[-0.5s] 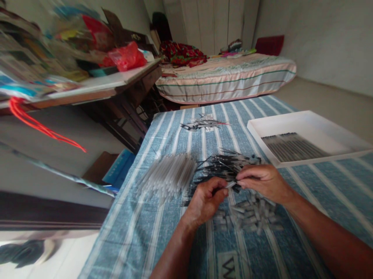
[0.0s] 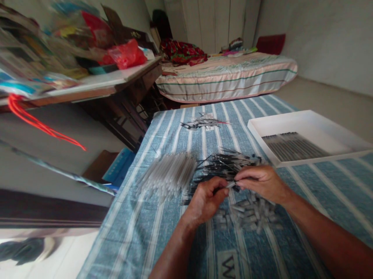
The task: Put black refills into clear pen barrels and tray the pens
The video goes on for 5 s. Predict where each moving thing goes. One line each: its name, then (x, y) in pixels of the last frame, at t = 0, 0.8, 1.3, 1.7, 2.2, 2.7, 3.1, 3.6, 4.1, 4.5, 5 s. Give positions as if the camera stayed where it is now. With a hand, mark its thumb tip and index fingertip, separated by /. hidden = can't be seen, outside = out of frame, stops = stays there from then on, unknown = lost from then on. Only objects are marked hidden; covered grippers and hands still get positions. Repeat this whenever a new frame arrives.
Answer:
clear pen barrel: (228, 186) (227, 188) (228, 188) (229, 190) (229, 190) (229, 190) (228, 187) (213, 176) (205, 177) (204, 177) (207, 176)
left hand: (228, 191)/(229, 193) (227, 193)/(229, 198) (228, 194)/(230, 197) (228, 193)/(231, 198) (229, 194)/(231, 198) (229, 194)/(231, 197) (227, 194)/(227, 197) (217, 181)/(215, 188) (211, 174)/(210, 180) (210, 173)/(209, 178) (210, 171)/(209, 173)
right hand: (237, 183)/(236, 184) (236, 186)/(236, 189) (236, 188)/(236, 188) (235, 186)/(242, 194) (235, 186)/(240, 194) (234, 187)/(240, 192) (235, 181)/(243, 193) (239, 176)/(245, 182) (244, 179)/(249, 182) (251, 190)/(257, 190) (239, 198)/(241, 202)

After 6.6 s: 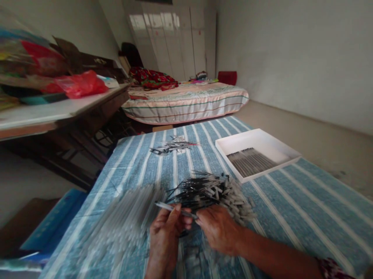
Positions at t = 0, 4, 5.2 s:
left hand: (184, 206)/(182, 207) (176, 210)/(176, 210) (163, 215)/(165, 212)
right hand: (200, 221)/(199, 227) (254, 164)/(255, 168) (207, 209)/(206, 212)

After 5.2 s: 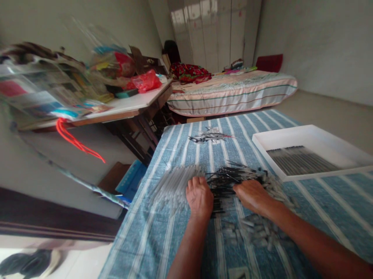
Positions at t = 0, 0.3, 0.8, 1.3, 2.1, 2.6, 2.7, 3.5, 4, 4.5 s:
clear pen barrel: hidden (206, 179) (211, 179) (220, 188) (228, 190) (229, 192) (231, 193) (234, 198) (236, 201) (237, 204)
black pen refill: hidden hidden hidden (247, 177) (235, 189) hidden hidden hidden hidden hidden
left hand: (202, 186)/(204, 185) (206, 186)/(210, 186) (217, 189)/(221, 185) (223, 194)/(227, 194) (230, 196)/(230, 196) (234, 197)/(232, 196) (235, 199)/(233, 198) (238, 202)/(237, 201) (240, 207)/(242, 208) (238, 207)/(241, 213)
right hand: (241, 192)/(239, 195) (242, 189)/(243, 192) (255, 180)/(253, 184) (258, 179)/(255, 181) (243, 197)/(238, 196) (246, 202)/(247, 207) (242, 200)/(242, 204) (242, 198)/(243, 196) (243, 201)/(244, 202) (240, 202)/(243, 206)

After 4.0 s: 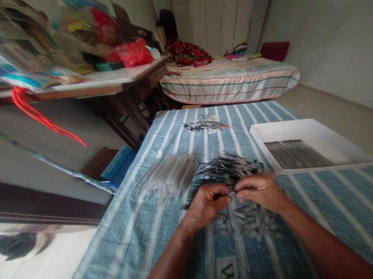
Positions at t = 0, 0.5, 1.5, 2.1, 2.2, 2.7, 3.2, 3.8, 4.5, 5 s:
clear pen barrel: (229, 195) (230, 196) (229, 194) (230, 194) (230, 195) (227, 188) (205, 187) (209, 185) (209, 182) (235, 160)
left hand: (232, 201)/(235, 202) (231, 200)/(233, 206) (231, 199)/(233, 204) (232, 198)/(233, 203) (231, 197)/(234, 202) (227, 192)/(230, 193) (207, 173)/(202, 174) (204, 172)/(202, 173) (210, 172)/(205, 173) (217, 171)/(213, 171)
right hand: (236, 194)/(237, 195) (233, 195)/(235, 199) (234, 193)/(237, 199) (234, 192)/(240, 200) (233, 190)/(242, 200) (234, 188)/(243, 200) (241, 211)/(245, 216) (227, 205)/(230, 207) (226, 200)/(232, 207) (251, 168)/(253, 177)

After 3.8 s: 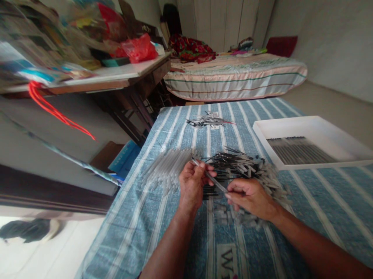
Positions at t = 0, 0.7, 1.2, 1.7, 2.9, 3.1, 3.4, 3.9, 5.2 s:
clear pen barrel: (210, 177) (211, 174) (236, 154) (316, 141) hidden hidden hidden hidden hidden
left hand: (206, 163)/(204, 165) (211, 164)/(207, 165) (218, 163)/(215, 164) (223, 170)/(217, 170) (200, 170)/(201, 169) (197, 171)/(198, 171) (195, 170)/(197, 170) (195, 171)/(197, 172) (197, 171)/(198, 168)
right hand: (227, 195)/(230, 198) (226, 191)/(232, 197) (251, 162)/(253, 170) (328, 146)/(325, 148) (317, 144)/(319, 151) (279, 156)/(279, 162) (245, 178)/(248, 185) (229, 206)/(236, 206) (247, 184)/(249, 189)

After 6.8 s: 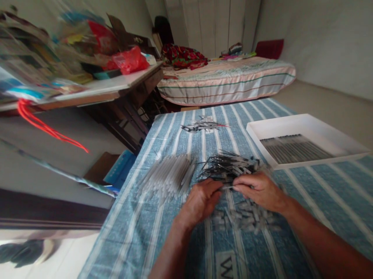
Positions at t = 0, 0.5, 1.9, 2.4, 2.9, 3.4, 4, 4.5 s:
clear pen barrel: (222, 188) (217, 179) (225, 184) (225, 185) (224, 188) (226, 191) (225, 189) (226, 192)
left hand: (220, 191)/(224, 195) (220, 185)/(221, 171) (228, 191)/(230, 180) (228, 191)/(231, 184) (228, 194)/(233, 195) (228, 198)/(231, 204) (226, 197)/(229, 203) (228, 199)/(232, 205)
right hand: (236, 187)/(235, 189) (236, 190)/(234, 193) (233, 179)/(232, 177) (231, 181)/(230, 180) (232, 186)/(228, 186) (230, 189)/(237, 198) (228, 189)/(235, 196) (229, 190)/(238, 198)

